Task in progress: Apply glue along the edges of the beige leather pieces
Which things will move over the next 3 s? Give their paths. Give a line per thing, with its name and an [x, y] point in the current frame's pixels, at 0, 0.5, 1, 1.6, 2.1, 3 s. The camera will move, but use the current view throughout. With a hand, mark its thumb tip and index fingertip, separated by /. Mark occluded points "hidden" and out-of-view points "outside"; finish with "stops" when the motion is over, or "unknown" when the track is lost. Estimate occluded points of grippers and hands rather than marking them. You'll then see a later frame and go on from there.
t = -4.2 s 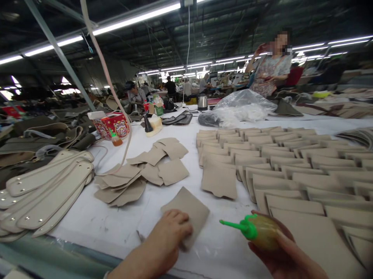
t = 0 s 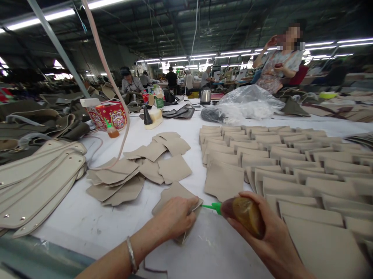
glue bottle with green nozzle: [241, 214] [242, 214] [235, 234] [233, 242] [240, 233] [239, 209]
left hand: [190, 213]/[199, 206] [192, 212]/[199, 204] [191, 210]/[200, 201] stops
right hand: [232, 214]/[240, 196] [234, 217]/[242, 200] [231, 229]/[236, 209] [231, 240]/[235, 217] [232, 237]/[238, 216] [233, 211]/[241, 195]

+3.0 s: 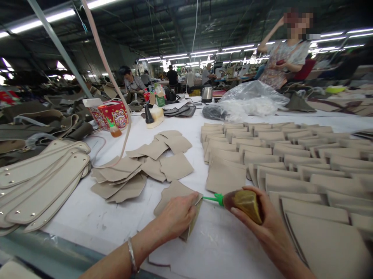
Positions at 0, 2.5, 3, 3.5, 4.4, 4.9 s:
glue bottle with green nozzle: [241, 205] hidden [291, 232] [274, 223] [238, 208] [239, 210]
beige leather piece: [178, 207] [241, 184] stops
beige leather piece: [176, 167] [176, 167] [179, 200] [176, 207] stops
left hand: [194, 205]/[200, 196] [198, 176]/[191, 167] [185, 223]/[189, 211] [187, 208]/[196, 203] [191, 211]/[202, 203] [192, 210]/[201, 202]

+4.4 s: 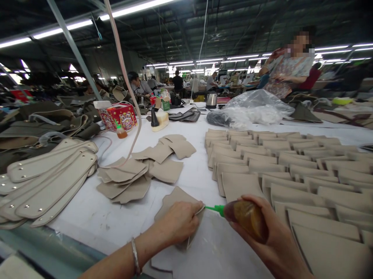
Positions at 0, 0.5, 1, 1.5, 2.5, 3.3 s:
glue bottle with green nozzle: [244, 217] [244, 219] [241, 233] [238, 248] [245, 234] [240, 250]
right hand: [235, 220]/[242, 201] [237, 220]/[244, 202] [235, 233]/[240, 212] [235, 246]/[238, 221] [237, 241]/[242, 218] [237, 251]/[239, 225]

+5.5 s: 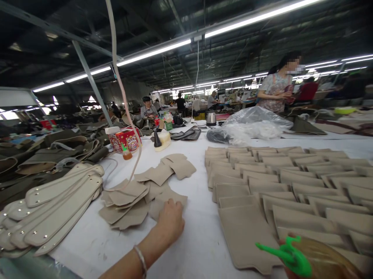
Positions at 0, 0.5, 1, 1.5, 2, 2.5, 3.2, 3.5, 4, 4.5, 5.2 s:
glue bottle with green nozzle: hidden [272, 268] [263, 260] [252, 256] [229, 238] [232, 248] [231, 263] [233, 272] [237, 268] [238, 259] outside
beige leather piece: [167, 205] [173, 239] [172, 239] [173, 241] [172, 240] [172, 241] stops
left hand: [177, 219]/[179, 212] [186, 257]/[186, 247] [187, 260]/[187, 246] [182, 245]/[191, 243] [184, 245]/[192, 241] [185, 247]/[191, 244] [186, 246]/[195, 231] stops

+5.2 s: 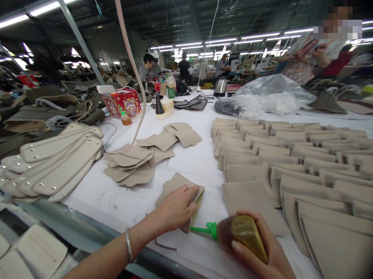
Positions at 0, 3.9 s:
glue bottle with green nozzle: [239, 236] [320, 237]
beige leather piece: [180, 199] [274, 223]
beige leather piece: [189, 137] [194, 204]
left hand: [192, 201]/[200, 189] [190, 218]/[198, 203]
right hand: [236, 232]/[241, 214] [344, 234]/[318, 216]

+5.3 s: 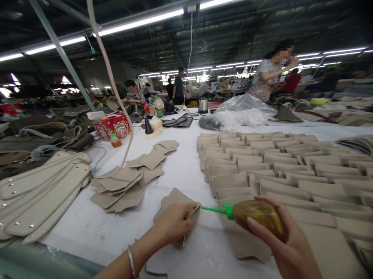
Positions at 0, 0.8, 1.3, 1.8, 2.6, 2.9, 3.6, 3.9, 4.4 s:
glue bottle with green nozzle: [256, 217] [236, 213] [233, 211] [233, 219] [231, 232] [231, 236] [235, 235] [236, 235] [234, 228]
right hand: [252, 215]/[257, 200] [228, 213]/[235, 197] [226, 215]/[233, 197] [226, 218]/[231, 200] [225, 232]/[230, 214] [226, 236]/[230, 217] [229, 235]/[233, 214] [231, 233]/[234, 212] [230, 228]/[234, 209]

